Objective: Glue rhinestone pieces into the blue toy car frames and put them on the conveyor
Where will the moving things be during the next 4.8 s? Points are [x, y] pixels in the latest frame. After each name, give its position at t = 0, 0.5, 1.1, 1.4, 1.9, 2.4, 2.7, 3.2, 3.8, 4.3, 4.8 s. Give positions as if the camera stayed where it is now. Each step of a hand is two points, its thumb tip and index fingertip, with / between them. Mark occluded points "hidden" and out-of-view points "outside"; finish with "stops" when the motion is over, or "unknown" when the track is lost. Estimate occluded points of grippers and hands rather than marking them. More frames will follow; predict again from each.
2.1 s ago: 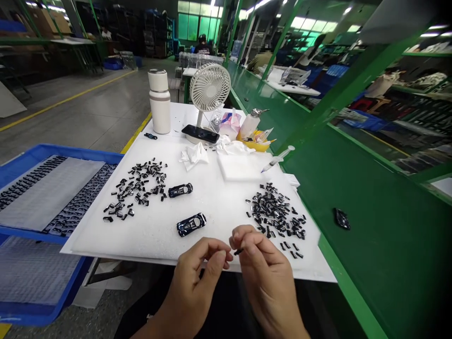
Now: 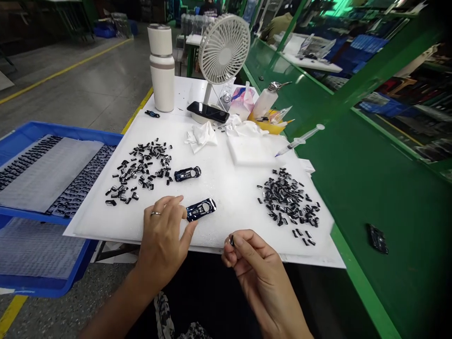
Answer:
small black rhinestone piece: [232, 240] [221, 214] [200, 204] [200, 205] [212, 202] [205, 199] hidden hidden hidden hidden hidden
small black rhinestone piece: hidden hidden hidden hidden hidden hidden hidden hidden hidden [130, 198] [145, 199]
left hand: [192, 218]/[187, 222] [194, 229]/[192, 228] [193, 213]/[194, 204] [195, 213]/[193, 202] [194, 217]/[196, 208] [196, 217]/[193, 201] [191, 213]/[192, 200] [192, 214]/[191, 200] [188, 223]/[189, 205] [134, 196]/[133, 194] [145, 199]/[145, 197]
right hand: [234, 235]/[231, 241] [222, 217]/[223, 215] [205, 205]/[200, 205] [205, 205]/[200, 205] [217, 204]/[212, 202] [211, 203]/[205, 201] [204, 203]/[198, 203] [200, 204]/[194, 206] [201, 206]/[199, 201] [229, 210]/[224, 209] [219, 222]/[212, 220]

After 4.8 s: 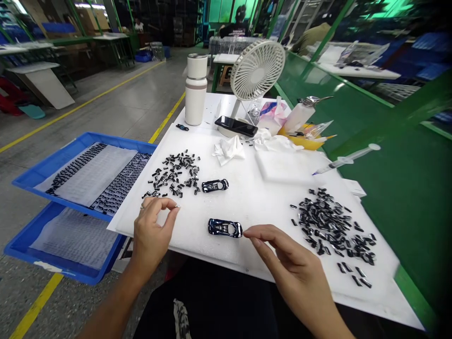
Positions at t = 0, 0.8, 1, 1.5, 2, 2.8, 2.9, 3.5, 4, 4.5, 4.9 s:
blue toy car frame: [225, 228] [225, 228] [225, 228] [227, 228] [228, 233] [223, 232] [223, 232] [229, 233] [243, 247] [265, 279] [265, 292]
small black rhinestone piece: [177, 207] [242, 254] [245, 250] [249, 241] [252, 234] [223, 223] [222, 224] hidden hidden hidden hidden
left hand: [177, 207]/[177, 205] [239, 250]/[241, 266] [240, 253]/[241, 274] [219, 232]/[222, 234] [220, 246]/[219, 244] [218, 230]/[215, 224] [218, 230]/[215, 225] [221, 238]/[216, 219] [233, 251]/[241, 237] [243, 282]/[262, 272] [246, 293]/[255, 302]
right hand: [251, 240]/[244, 237] [247, 257]/[246, 263] [248, 261]/[248, 266] [279, 240]/[274, 240] [250, 236]/[251, 234] [228, 225]/[223, 224] [228, 224]/[224, 227] [233, 226]/[233, 230] [253, 252]/[251, 237] [278, 282]/[281, 278] [280, 292]/outside

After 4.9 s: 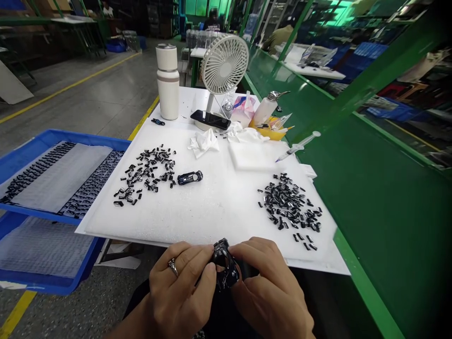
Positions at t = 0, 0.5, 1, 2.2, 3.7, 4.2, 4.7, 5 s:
blue toy car frame: [225, 264] [221, 258] [224, 256] [236, 262] outside outside hidden hidden
left hand: [209, 267]/[215, 273] [204, 262]/[216, 263] [208, 257]/[218, 251] [218, 258]/[222, 251] [200, 229]/[204, 215] [201, 231]/[205, 224] [184, 187]/[185, 175] [184, 179]/[190, 172]
right hand: [238, 261]/[249, 299] [232, 258]/[229, 271] [238, 258]/[238, 251] [243, 264]/[246, 257] unknown

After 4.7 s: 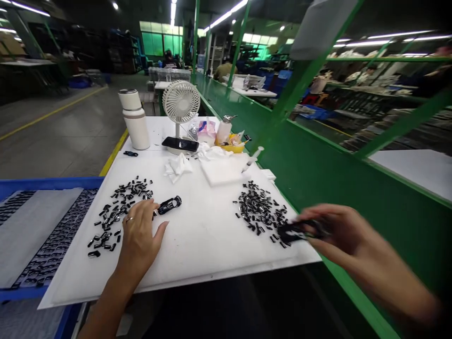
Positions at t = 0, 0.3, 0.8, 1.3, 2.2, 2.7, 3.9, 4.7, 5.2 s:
blue toy car frame: [168, 205] [171, 204] [199, 241] [197, 239] stops
small black rhinestone piece: hidden hidden hidden [234, 212] [206, 265] [219, 278] hidden [193, 234] hidden
left hand: [164, 218]/[162, 206] [164, 208]/[168, 200] [185, 244]/[196, 232] [194, 251]/[201, 242] [204, 256]/[210, 263] [216, 275]/[220, 282] [198, 276]/[207, 279] [189, 244]/[189, 237] [188, 247]/[188, 241]

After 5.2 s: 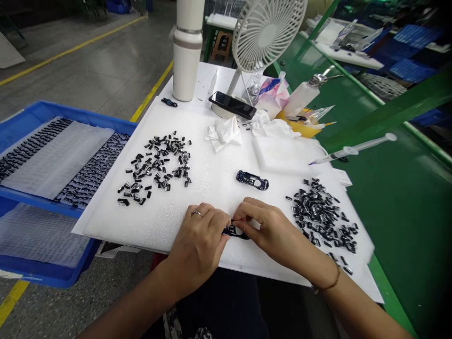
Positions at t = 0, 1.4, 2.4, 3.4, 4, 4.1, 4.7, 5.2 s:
blue toy car frame: [235, 230] [240, 234] [240, 234] [235, 236] [230, 232] [229, 232] [234, 236] [245, 248]
small black rhinestone piece: hidden [183, 212] [270, 285] [258, 234] [230, 223] [230, 223] hidden hidden
left hand: [225, 232]/[230, 228] [180, 212]/[181, 216] [265, 275]/[260, 281] [230, 256]/[230, 258] [222, 231]/[225, 226] [222, 231]/[225, 225] [227, 241]/[230, 232] [242, 261]/[253, 246]
right hand: [238, 219]/[239, 227] [306, 310]/[302, 296] [290, 289]/[292, 315] [259, 239]/[260, 236] [237, 226]/[231, 223] [236, 225]/[231, 224] [236, 226]/[233, 229] [259, 258]/[259, 251]

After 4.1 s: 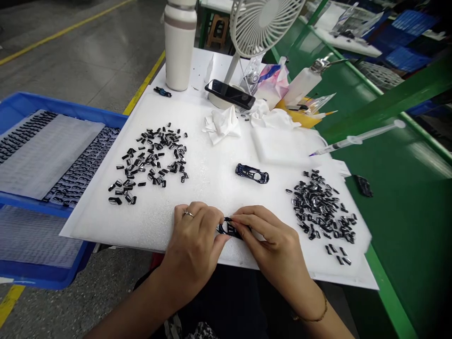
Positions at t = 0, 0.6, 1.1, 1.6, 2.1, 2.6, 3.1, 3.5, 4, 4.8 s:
blue toy car frame: [229, 228] [235, 235] [254, 254] [294, 306] [291, 329] [279, 329] [300, 329] [290, 329] [301, 319] outside
left hand: [222, 227]/[224, 222] [227, 238]/[231, 229] [245, 261]/[257, 246] [263, 302]/[297, 305] [271, 336]/outside [250, 323]/[273, 332] [272, 319]/[290, 326] [271, 323]/[278, 320] [278, 310]/[295, 314] [257, 280]/[279, 269]
right hand: [236, 221]/[231, 220] [236, 222]/[233, 226] [261, 256]/[262, 250] [289, 292]/[305, 299] [303, 327]/outside [291, 324]/outside [297, 318]/outside [285, 321]/outside [300, 322]/outside outside

